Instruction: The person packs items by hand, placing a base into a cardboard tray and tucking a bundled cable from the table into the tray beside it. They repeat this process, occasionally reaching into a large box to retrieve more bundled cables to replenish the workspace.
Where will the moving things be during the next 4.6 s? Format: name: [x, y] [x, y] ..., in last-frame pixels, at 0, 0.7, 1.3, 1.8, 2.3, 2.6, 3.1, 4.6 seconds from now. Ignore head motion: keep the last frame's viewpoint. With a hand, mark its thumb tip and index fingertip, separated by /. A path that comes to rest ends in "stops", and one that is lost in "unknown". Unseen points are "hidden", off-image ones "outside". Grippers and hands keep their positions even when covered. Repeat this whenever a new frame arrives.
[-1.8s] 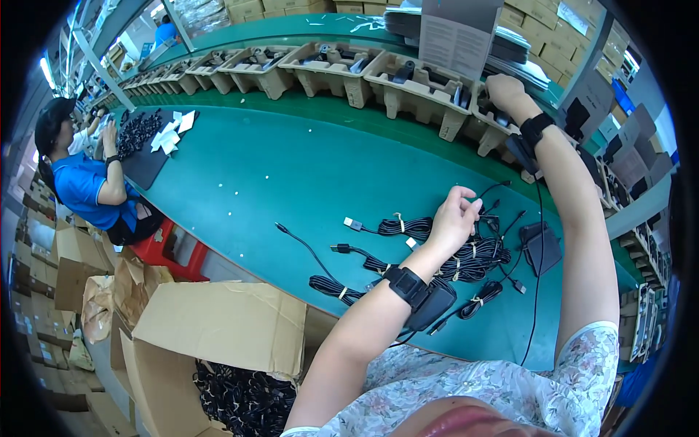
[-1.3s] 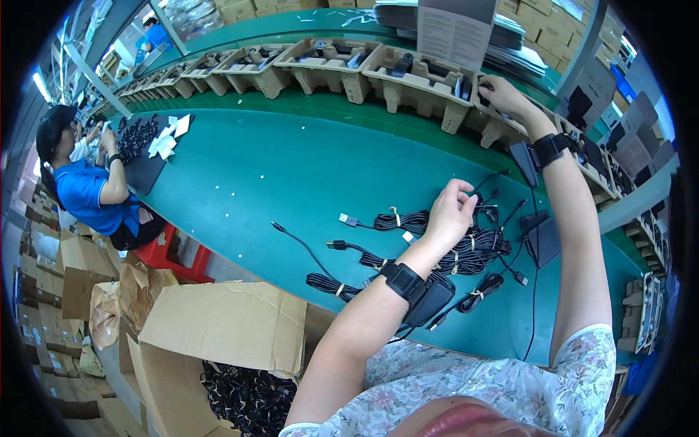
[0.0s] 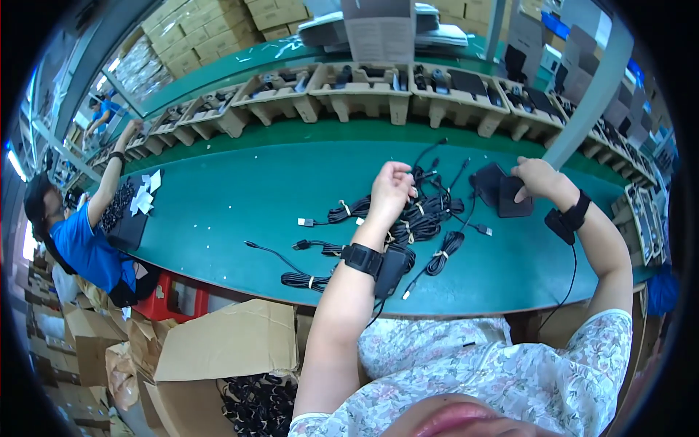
black square base: [513, 197] [408, 60] [383, 48] hidden hidden hidden hidden hidden
bundled black cable: [349, 210] [349, 210] [349, 210] [349, 210] [328, 168] [381, 95] [392, 147] [388, 63]
left hand: [412, 178]/[409, 171] [415, 179]/[409, 169] [418, 182]/[409, 171] [419, 175]/[411, 166] [432, 180]/[421, 160] [411, 150]/[410, 140] [406, 156]/[398, 143] [415, 184]/[410, 171]
right hand: [520, 205]/[516, 173] [420, 56]/[428, 51] [395, 38]/[405, 40] [377, 92]/[384, 79] [344, 171]/[344, 162] [390, 94]/[388, 99] [403, 145]/[397, 130] [391, 69]/[393, 58]

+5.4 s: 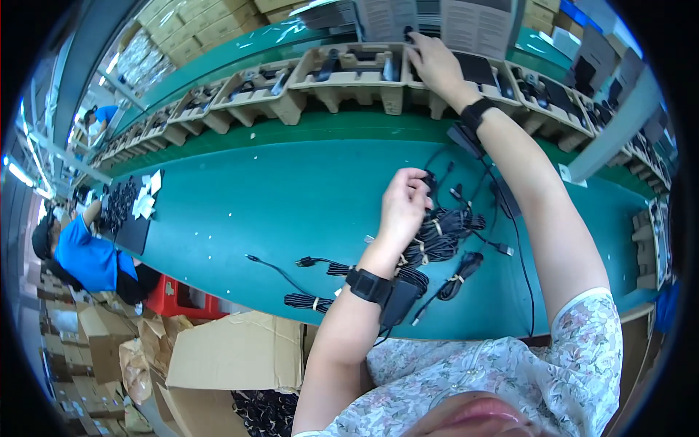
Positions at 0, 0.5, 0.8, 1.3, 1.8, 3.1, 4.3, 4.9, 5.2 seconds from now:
black square base: [505, 199] [505, 199] [505, 199] [505, 199] [505, 199] [505, 199] [505, 199] [517, 201] [517, 214]
bundled black cable: [414, 63] [487, 86] stops
left hand: [426, 189]/[427, 179] [406, 183]/[406, 174] [404, 179]/[402, 173] [381, 247]/[380, 238] [385, 250]/[388, 241] outside outside outside outside
right hand: [412, 53]/[413, 38] [541, 227]/[543, 209] [540, 233]/[540, 216] [508, 120]/[512, 108] [461, 78]/[470, 75] [467, 56]/[463, 55] [512, 117]/[494, 92] [518, 207]/[519, 172] [530, 202]/[532, 183]

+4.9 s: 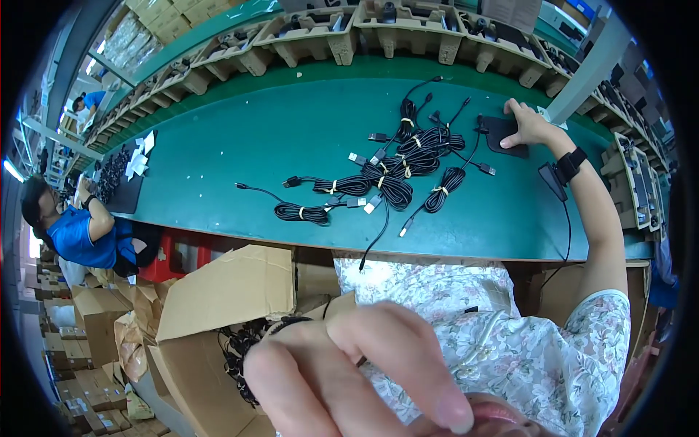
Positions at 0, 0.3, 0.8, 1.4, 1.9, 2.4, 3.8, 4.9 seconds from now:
black square base: [503, 135] [504, 145] [450, 113] [452, 4] hidden hidden hidden hidden
bunch of bundled black cables: hidden hidden hidden hidden hidden [261, 366] [258, 335] [133, 385]
left hand: outside outside [269, 436]/[305, 420] [266, 227]/[236, 210] [214, 382]/[208, 381] [251, 376]/[248, 393] [256, 348]/[267, 348] [100, 410]/[95, 394]
right hand: [505, 145]/[505, 114] [517, 137]/[518, 122] [482, 132]/[475, 119] outside [457, 11]/[463, 2] [421, 104]/[414, 95] [407, 142]/[404, 141] [404, 143]/[402, 142]

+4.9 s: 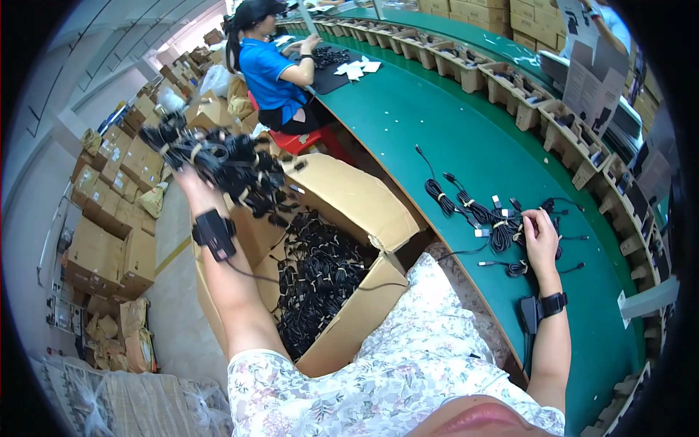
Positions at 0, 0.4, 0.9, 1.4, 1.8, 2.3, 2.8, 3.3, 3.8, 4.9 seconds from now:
bunch of bundled black cables: [227, 164] [343, 63] [473, 147] [469, 148] [480, 153] [483, 153] [468, 145] stops
bundled black cable: hidden hidden hidden hidden hidden [551, 245] [584, 242] [615, 241] [605, 247] [582, 269]
left hand: [182, 146]/[195, 136] [272, 28]/[296, 25] [442, 107]/[448, 118] [436, 139]/[421, 141] [458, 145]/[467, 135] [458, 146]/[468, 139] [528, 218]/[544, 203] [595, 275]/[598, 240] [597, 239]/[601, 248] [576, 252]/[574, 250]
right hand: [529, 219]/[528, 217] [525, 218]/[526, 215] [528, 223]/[527, 220] [527, 220]/[527, 217] [534, 194]/[532, 189] [574, 241]/[578, 237] [588, 256]/[600, 246] [615, 254]/[606, 254] [608, 258]/[605, 256] [577, 284]/[586, 272]

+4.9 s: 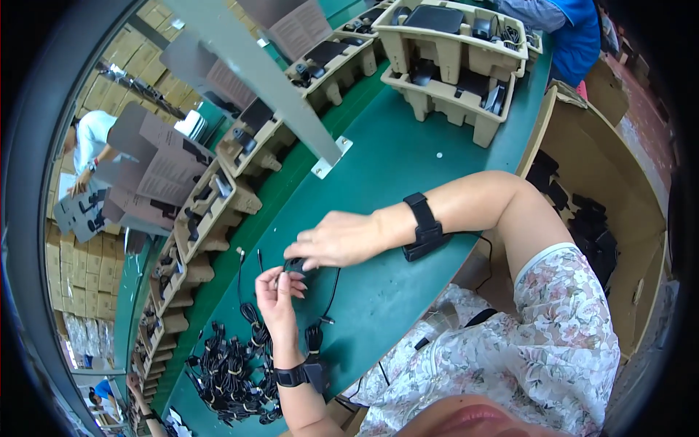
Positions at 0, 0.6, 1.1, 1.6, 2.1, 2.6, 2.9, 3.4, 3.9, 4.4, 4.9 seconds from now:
bundled black cable: [295, 265] [224, 144] [228, 134] hidden hidden hidden hidden hidden hidden hidden hidden
stack of black bases: hidden hidden hidden hidden hidden [486, 273] [486, 273] [480, 279] [486, 282] [491, 229] [347, 204]
left hand: [281, 274]/[282, 270] [277, 293]/[274, 288] [279, 300]/[274, 294] [251, 306]/[248, 298] [253, 304]/[239, 300] [251, 303]/[236, 293] [240, 309]/[229, 298] [241, 309]/[232, 297] [245, 310]/[236, 299] [253, 310]/[243, 300] [260, 303]/[246, 295]
right hand: [311, 271]/[297, 256] [226, 130]/[221, 119] [240, 132]/[242, 125] [238, 121]/[240, 116] [267, 196]/[260, 193] [551, 169]/[550, 166] [551, 259]/[554, 257] [478, 305]/[487, 276] [496, 295]/[496, 269] [513, 234]/[522, 201] [375, 199]/[330, 163]

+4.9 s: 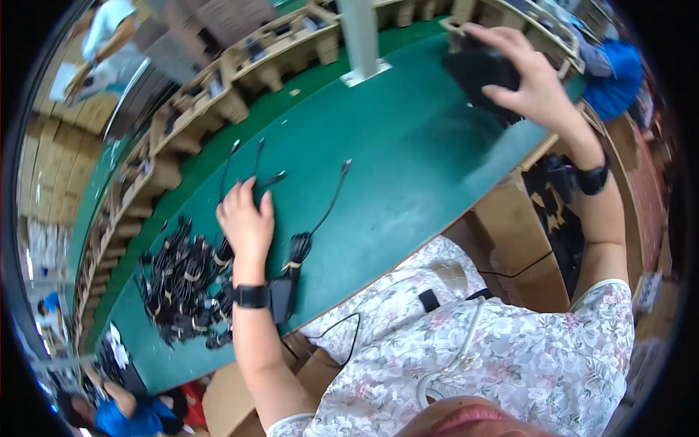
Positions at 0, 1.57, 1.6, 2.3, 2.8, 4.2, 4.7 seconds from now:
stack of black bases: [481, 74] [418, 96] stops
black square base: hidden hidden hidden [368, 22] outside hidden [231, 63]
bundled black cable: [230, 211] [230, 211] [230, 211] [230, 211] [230, 211] [168, 171] [251, 202]
left hand: [265, 195]/[250, 179] [262, 198]/[255, 186] [261, 197]/[255, 185] [259, 198]/[246, 183] [270, 204]/[256, 188] [308, 208]/[308, 190] [265, 194]/[268, 182]
right hand: [496, 89]/[477, 31] [410, 41]/[414, 34] [411, 42]/[414, 36] outside outside [188, 154]/[188, 151] [259, 195]/[229, 183]

